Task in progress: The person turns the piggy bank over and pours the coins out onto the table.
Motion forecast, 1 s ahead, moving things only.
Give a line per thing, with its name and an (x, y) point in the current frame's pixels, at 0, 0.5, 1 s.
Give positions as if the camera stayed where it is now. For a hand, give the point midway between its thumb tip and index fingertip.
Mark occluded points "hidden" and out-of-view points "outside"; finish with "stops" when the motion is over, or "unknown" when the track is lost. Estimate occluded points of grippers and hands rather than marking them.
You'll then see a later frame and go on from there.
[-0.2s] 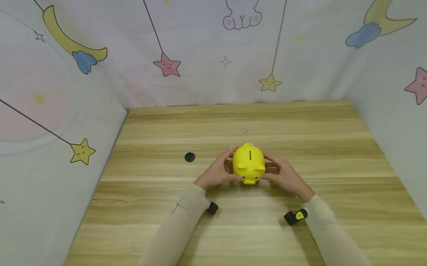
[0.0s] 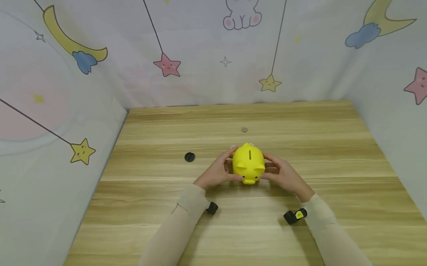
left hand: (237, 160) (237, 160) (222, 151)
right hand: (256, 163) (255, 163) (276, 146)

